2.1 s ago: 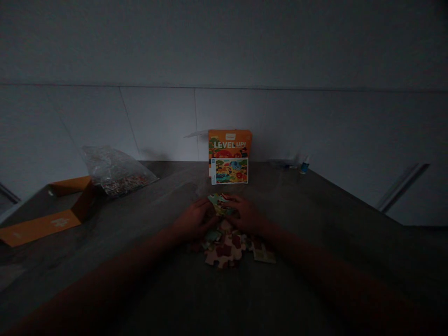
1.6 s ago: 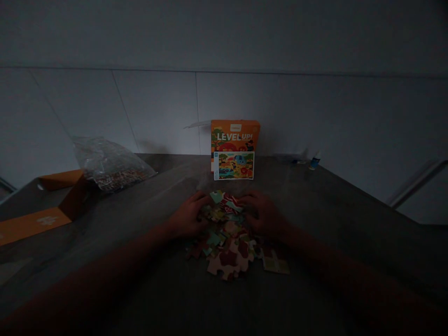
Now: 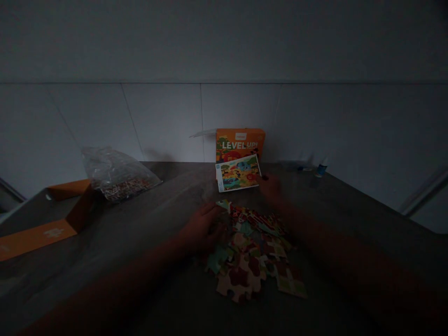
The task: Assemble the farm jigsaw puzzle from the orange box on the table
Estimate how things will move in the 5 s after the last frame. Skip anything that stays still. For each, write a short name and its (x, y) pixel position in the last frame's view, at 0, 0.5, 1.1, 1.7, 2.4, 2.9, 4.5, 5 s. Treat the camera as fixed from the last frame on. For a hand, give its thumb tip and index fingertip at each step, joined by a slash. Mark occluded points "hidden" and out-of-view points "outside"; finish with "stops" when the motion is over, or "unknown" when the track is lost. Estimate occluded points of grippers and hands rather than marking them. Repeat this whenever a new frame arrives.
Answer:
puzzle picture booklet: (230, 184) (212, 199) (229, 204) (226, 189) (229, 198) (220, 195) (217, 207) (241, 192)
pile of jigsaw pieces: (246, 243) (240, 261) stops
left hand: (226, 227)/(229, 213) (223, 223)/(221, 213) (222, 219)/(221, 224) unknown

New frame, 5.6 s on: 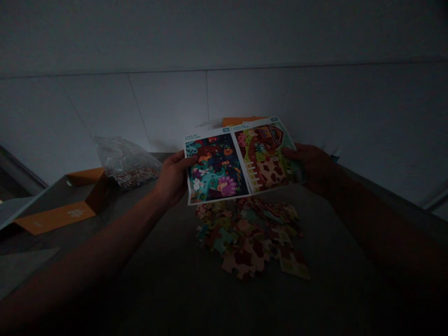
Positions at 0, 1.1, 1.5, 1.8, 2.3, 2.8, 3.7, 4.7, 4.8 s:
pile of jigsaw pieces: (246, 231) (246, 231) (246, 231) (246, 231) (246, 231) (251, 228) (248, 219) (247, 225) (247, 224)
left hand: (203, 159)/(203, 152) (208, 177)/(207, 171) (206, 184)/(205, 179) (207, 186)/(206, 182) (209, 189)/(209, 188) (217, 208)/(221, 198) (231, 266)/(250, 231) (219, 219)/(216, 205) (216, 218)/(215, 207)
right hand: (277, 149)/(272, 154) (265, 169)/(265, 175) (263, 167)/(265, 170) (258, 171)/(262, 167) (281, 183)/(279, 182) (273, 205)/(268, 200) (256, 250)/(243, 235) (259, 232)/(250, 225) (254, 239)/(244, 229)

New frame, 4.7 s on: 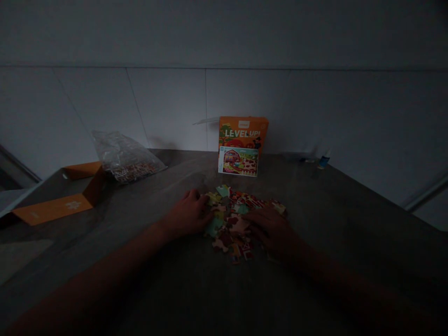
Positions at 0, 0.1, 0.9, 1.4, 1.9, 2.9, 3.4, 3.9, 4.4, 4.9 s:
cow body jigsaw piece: (233, 250) (233, 250) (233, 250) (233, 250) (233, 250) (233, 250) (233, 250) (233, 250) (233, 250) (191, 256)
left hand: (213, 213)/(211, 201) (211, 212)/(210, 202) (211, 235)/(224, 231) (200, 206)/(194, 202) (206, 205)/(206, 203) (203, 206)/(205, 199) (199, 203)/(203, 198) (201, 203)/(203, 196) (204, 205)/(195, 202) (215, 227)/(219, 209)
right hand: (250, 225)/(242, 219) (246, 232)/(237, 222) (249, 235)/(244, 229) (249, 237)/(241, 231) (246, 266)/(228, 248) (245, 252)/(233, 246) (248, 248)/(239, 240) (247, 249)/(238, 242) (245, 264)/(231, 252) (246, 251)/(240, 216)

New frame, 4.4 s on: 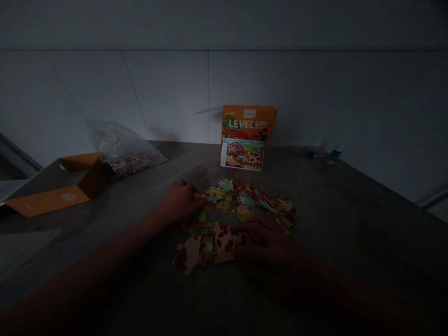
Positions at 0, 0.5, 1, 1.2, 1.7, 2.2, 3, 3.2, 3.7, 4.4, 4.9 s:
pile of jigsaw pieces: (233, 213) (239, 211) (238, 200) (239, 201) (240, 201) (239, 199) (237, 196) stops
cow body jigsaw piece: (189, 255) (190, 254) hidden hidden hidden hidden hidden (180, 201) stops
cow face jigsaw piece: hidden (219, 212) (221, 223) (227, 232) (252, 261) (246, 255) (243, 266) stops
fence jigsaw piece: hidden hidden hidden hidden hidden hidden (285, 227) (285, 227) (279, 226) (272, 213) (257, 219)
left hand: (205, 200)/(196, 196) (216, 224)/(220, 205) (214, 235)/(230, 221) (219, 242)/(239, 218) (210, 247)/(226, 201) (216, 216)/(217, 191) (221, 209)/(213, 189) (226, 223)/(227, 205) (238, 294)/(252, 252) (236, 268)/(251, 213) (235, 265)/(255, 224)
right hand: (248, 265)/(233, 251) (248, 249)/(243, 213) (253, 220)/(252, 197) (253, 221)/(252, 207) (257, 246)/(238, 237) (251, 242)/(239, 232) (249, 250)/(237, 242) (249, 252)/(238, 239) (273, 230)/(271, 207) (275, 219)/(272, 208) (271, 232)/(259, 228)

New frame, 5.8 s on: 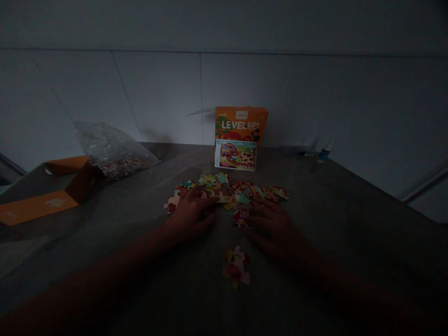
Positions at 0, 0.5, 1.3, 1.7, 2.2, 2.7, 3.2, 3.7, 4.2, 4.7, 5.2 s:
cow body jigsaw piece: (172, 203) (172, 203) (172, 203) (172, 203) (172, 203) (172, 203) (172, 203) (172, 203) (172, 203) (189, 209) (208, 218)
left hand: (215, 214)/(220, 200) (218, 223)/(231, 204) (214, 215)/(221, 198) (213, 214)/(215, 195) (219, 227)/(234, 212) (218, 231)/(236, 208) (217, 234)/(238, 208) (219, 226)/(224, 190) (220, 230)/(230, 198) (203, 214)/(198, 182) (182, 199)/(175, 192)
right hand: (249, 231)/(243, 220) (245, 231)/(243, 220) (261, 209)/(264, 204) (265, 206)/(263, 205) (263, 207)/(268, 201) (272, 196)/(268, 196) (257, 213)/(259, 207) (262, 212)/(265, 203) (259, 216)/(258, 200) (263, 216)/(257, 204) (262, 216)/(256, 206)

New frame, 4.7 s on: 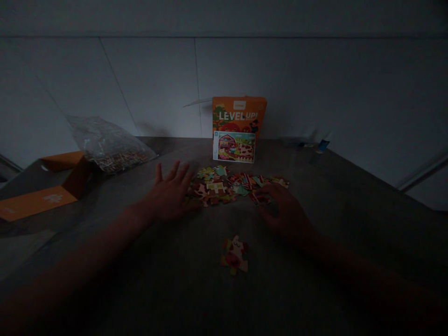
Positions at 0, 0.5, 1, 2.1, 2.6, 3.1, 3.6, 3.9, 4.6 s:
cow body jigsaw piece: (188, 203) (207, 210) (230, 218) (241, 206) (238, 214) (231, 201) (235, 210) (244, 208) (247, 221)
cow face jigsaw piece: (235, 255) (235, 255) (235, 255) (235, 255) (235, 255) (235, 256) (239, 234) (239, 233) (228, 226)
left hand: (202, 206)/(197, 175) (181, 192)/(174, 186) (229, 207)/(228, 211) (230, 223)/(230, 200) (227, 211)/(237, 197) (226, 199)/(225, 198) (226, 206)/(230, 202) (233, 239)/(239, 199) (230, 234)/(234, 206)
right hand: (261, 207)/(255, 195) (260, 207)/(254, 198) (242, 222)/(241, 224) (251, 202)/(250, 209) (243, 215)/(240, 213) (235, 254)/(233, 222) (239, 223)/(236, 213) (250, 205)/(248, 215) (253, 213)/(248, 213)

